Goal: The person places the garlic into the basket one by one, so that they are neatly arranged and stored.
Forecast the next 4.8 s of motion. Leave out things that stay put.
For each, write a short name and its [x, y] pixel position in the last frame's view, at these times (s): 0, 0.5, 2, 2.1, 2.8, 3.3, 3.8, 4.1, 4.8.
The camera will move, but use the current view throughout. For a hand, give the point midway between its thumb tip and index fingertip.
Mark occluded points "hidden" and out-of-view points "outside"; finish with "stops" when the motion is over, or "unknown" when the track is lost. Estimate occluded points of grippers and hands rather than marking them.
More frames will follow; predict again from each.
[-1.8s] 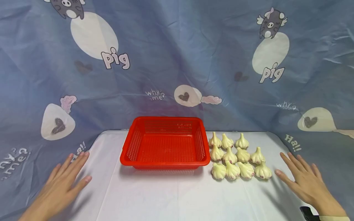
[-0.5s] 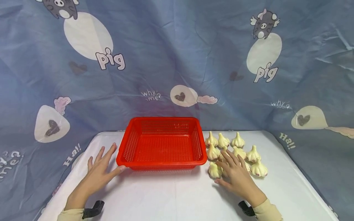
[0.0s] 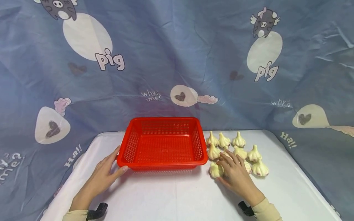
white garlic bulb: [215, 171] [214, 171] [212, 144] [209, 141] [194, 129] [180, 126] [173, 126] [168, 125] [155, 130]
right hand: [214, 171] [212, 172] [210, 145] [207, 141] [190, 131] [176, 127] [169, 126] [164, 126] [150, 131]

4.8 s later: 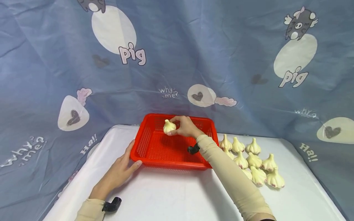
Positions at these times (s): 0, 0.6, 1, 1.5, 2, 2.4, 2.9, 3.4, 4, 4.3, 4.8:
white garlic bulb: [169, 128] [164, 128] [162, 128] [158, 130] [157, 132] stops
right hand: [164, 128] [160, 128] [158, 129] [154, 131] [154, 133] [154, 135] [154, 134] [154, 134] [160, 130] [166, 125] [188, 125]

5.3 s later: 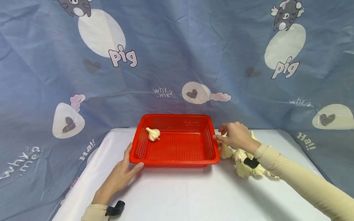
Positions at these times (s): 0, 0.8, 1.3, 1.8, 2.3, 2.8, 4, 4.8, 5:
white garlic bulb: [243, 170] [243, 171] [244, 173] [244, 173] [240, 168] [235, 149] [190, 125] [175, 125] [172, 127]
right hand: [214, 135] [239, 167] [239, 172] [237, 173] [237, 166] [232, 147] [186, 124] [171, 124] [169, 126]

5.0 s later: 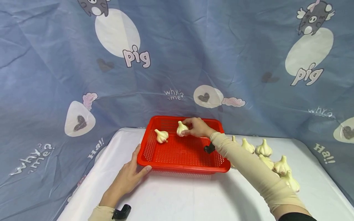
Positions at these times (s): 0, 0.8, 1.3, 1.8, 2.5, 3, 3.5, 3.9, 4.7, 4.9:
white garlic bulb: [182, 130] [176, 134] stops
right hand: [178, 129] [172, 134] [170, 136] [169, 136] [170, 134] [182, 127] [218, 138] [251, 154] [268, 181] [269, 182]

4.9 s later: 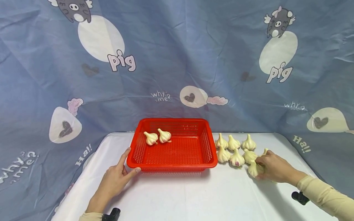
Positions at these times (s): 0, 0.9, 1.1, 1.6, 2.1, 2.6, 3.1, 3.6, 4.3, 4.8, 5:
white garlic bulb: [256, 169] [255, 171] [255, 171] [254, 170] [247, 160] [237, 149] [223, 137] [205, 129] [192, 128] [187, 128] [185, 129]
right hand: [254, 174] [251, 174] [251, 174] [250, 173] [244, 163] [234, 151] [220, 139] [203, 130] [189, 128] [185, 129] [182, 129]

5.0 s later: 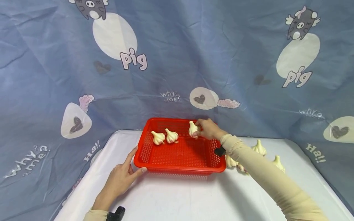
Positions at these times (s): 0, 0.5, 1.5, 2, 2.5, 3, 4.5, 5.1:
white garlic bulb: [193, 130] [189, 133] [187, 138] stops
right hand: [190, 131] [186, 133] [184, 138] [184, 139] [183, 139] [183, 138] [233, 128] [263, 148]

